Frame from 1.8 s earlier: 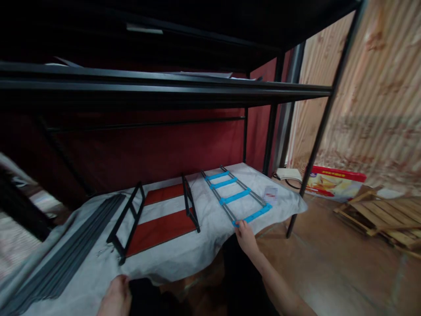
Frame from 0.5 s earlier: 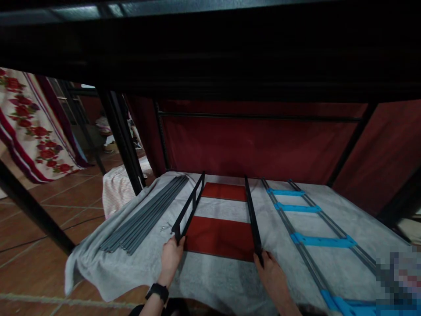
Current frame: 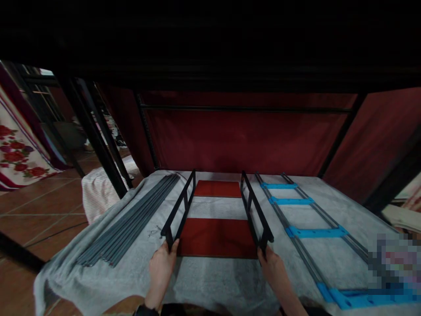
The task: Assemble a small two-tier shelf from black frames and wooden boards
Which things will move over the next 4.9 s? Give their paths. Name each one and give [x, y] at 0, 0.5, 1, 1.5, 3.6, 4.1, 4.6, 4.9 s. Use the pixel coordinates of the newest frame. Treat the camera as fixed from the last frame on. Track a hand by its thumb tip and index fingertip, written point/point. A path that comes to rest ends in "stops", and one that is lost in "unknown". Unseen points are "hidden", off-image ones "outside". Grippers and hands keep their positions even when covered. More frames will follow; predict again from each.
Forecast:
right hand: [263, 251]/[259, 252] [260, 252]/[259, 250] [268, 258]/[261, 249] [272, 259]/[266, 257] [263, 251]/[261, 252] [262, 254]/[260, 252] [267, 250]/[263, 255] [268, 250]/[266, 257]

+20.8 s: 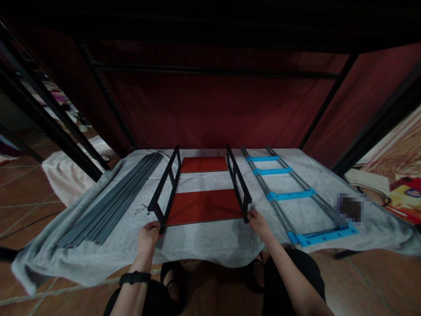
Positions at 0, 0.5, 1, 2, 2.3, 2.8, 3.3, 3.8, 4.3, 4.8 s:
black metal side frame: [168, 183] [168, 184] [168, 185] [167, 186] [167, 185] [159, 184] [163, 184] [163, 183] [169, 186] [169, 186]

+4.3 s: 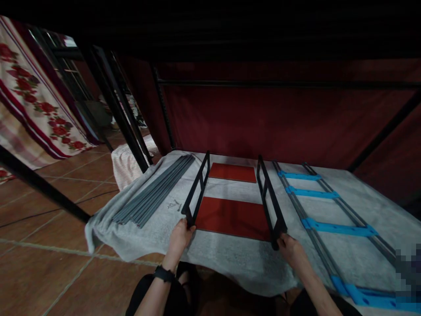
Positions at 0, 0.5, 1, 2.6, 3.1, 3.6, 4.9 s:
left hand: [192, 226]/[189, 224] [186, 232]/[193, 226] [186, 207]/[188, 209] [184, 202]/[191, 194] unknown
right hand: [280, 240]/[277, 241] [284, 237]/[278, 232] [282, 234]/[278, 230] [235, 206]/[235, 205] [233, 205]/[232, 203] [289, 220]/[279, 209] [274, 229]/[277, 225]

